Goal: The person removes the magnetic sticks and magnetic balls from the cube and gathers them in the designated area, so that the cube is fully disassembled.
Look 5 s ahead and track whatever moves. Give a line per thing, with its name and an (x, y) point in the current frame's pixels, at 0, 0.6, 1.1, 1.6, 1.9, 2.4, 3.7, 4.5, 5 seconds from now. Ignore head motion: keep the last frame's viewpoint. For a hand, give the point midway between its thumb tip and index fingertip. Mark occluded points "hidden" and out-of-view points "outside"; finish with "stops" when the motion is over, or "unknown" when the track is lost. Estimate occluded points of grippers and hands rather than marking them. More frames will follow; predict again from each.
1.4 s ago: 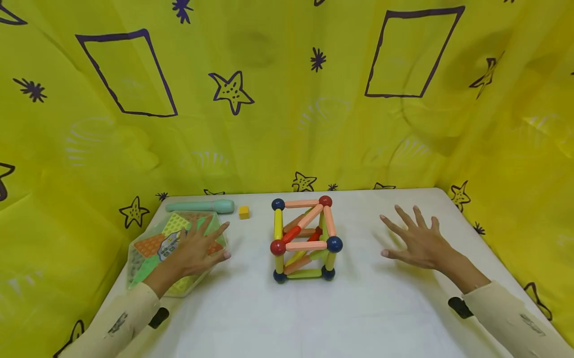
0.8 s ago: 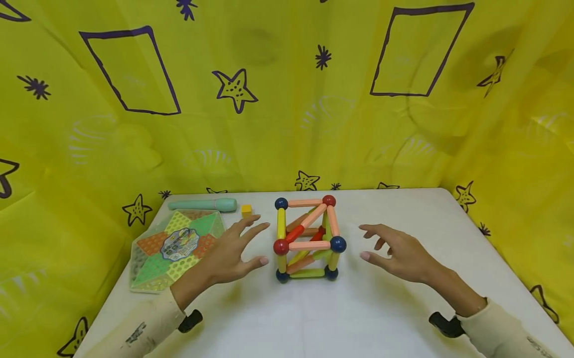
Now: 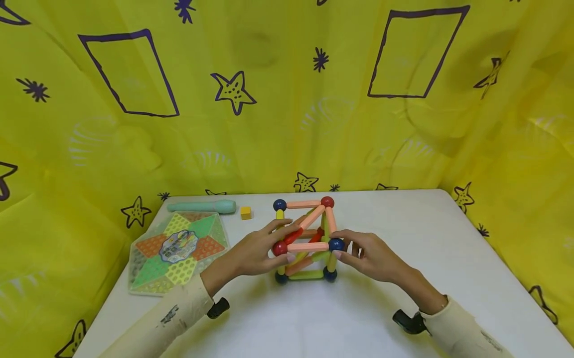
dark blue magnetic ball: (336, 245) (336, 246) (336, 246) (336, 247) (336, 248) (337, 248) (338, 246) (351, 246) (369, 232)
short green magnetic stick: (319, 255) (319, 255) (319, 255) (319, 255) (319, 255) (320, 256) (322, 259) (336, 262) (368, 252)
right hand: (337, 248) (332, 250) (330, 252) (330, 252) (331, 252) (332, 252) (331, 250) (347, 243) (368, 230)

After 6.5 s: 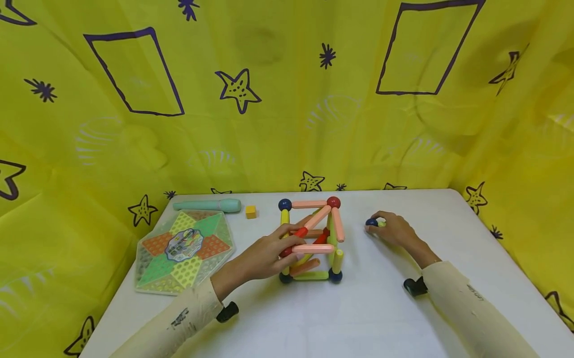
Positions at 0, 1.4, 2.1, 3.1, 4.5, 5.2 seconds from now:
short green magnetic stick: (381, 222) (365, 262) (357, 260) (354, 257) hidden (355, 252)
left hand: (308, 251) (308, 252) (308, 252) (308, 252) (287, 204) (297, 204)
right hand: (374, 224) (364, 265) (357, 266) (356, 261) (339, 271) (341, 274)

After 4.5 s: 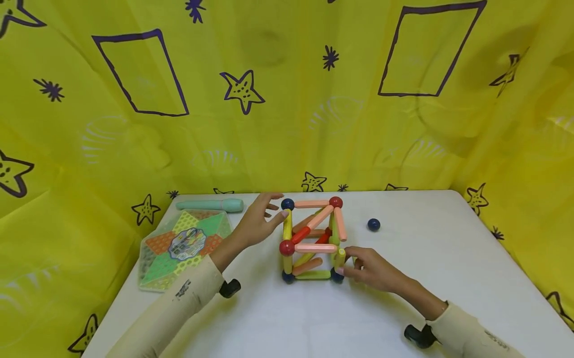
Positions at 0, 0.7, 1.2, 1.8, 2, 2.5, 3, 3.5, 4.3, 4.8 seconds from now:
long yellow magnetic stick: (340, 260) (343, 260) (344, 263) (344, 260) (347, 261) (364, 275) (366, 308) (364, 306) (365, 302) (364, 298)
right hand: (342, 270) (343, 273) (343, 274) (346, 272) (346, 270) (362, 266) (370, 300) (362, 298) stops

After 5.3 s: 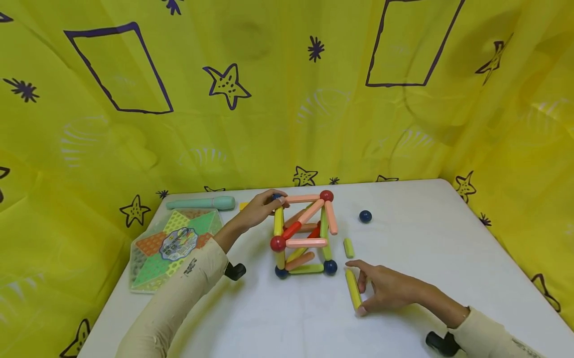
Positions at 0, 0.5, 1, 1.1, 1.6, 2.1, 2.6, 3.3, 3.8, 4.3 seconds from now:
long pink magnetic stick: (331, 218) (331, 218) (338, 212) (338, 211) (333, 205) (340, 209) (368, 243) (375, 288) (365, 286) (364, 289)
right hand: (356, 286) (344, 211) (340, 209) (338, 208) (335, 205) (337, 204) (361, 231) (366, 286) (363, 280) (363, 281)

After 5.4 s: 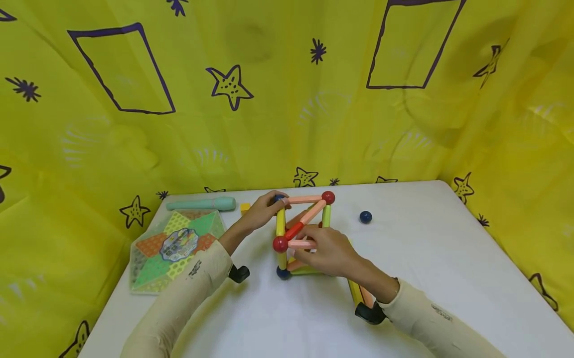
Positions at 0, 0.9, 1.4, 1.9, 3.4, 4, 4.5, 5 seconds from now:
long pink magnetic stick: (305, 244) (311, 245) (361, 258) (383, 274) (376, 288) (365, 282) stops
right hand: (297, 250) (305, 252) (351, 248) (377, 268) (372, 276) (333, 261) (303, 263) (297, 267)

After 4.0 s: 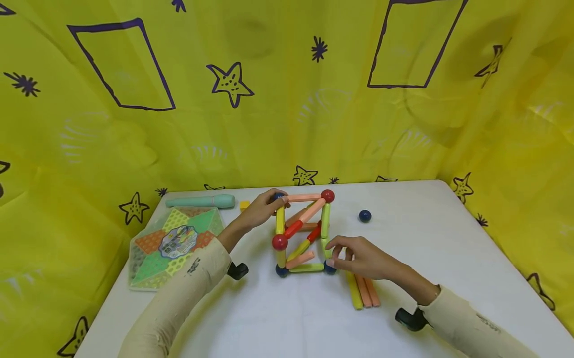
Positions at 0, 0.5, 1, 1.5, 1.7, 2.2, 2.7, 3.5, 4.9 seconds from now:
long pink magnetic stick: (300, 260) (300, 260) (300, 260) (298, 261) (298, 261) (301, 258) (331, 259) (387, 278) (378, 285)
right hand: (332, 259) (302, 262) (296, 265) (294, 268) (294, 268) (297, 266) (326, 267) (380, 270) (376, 276)

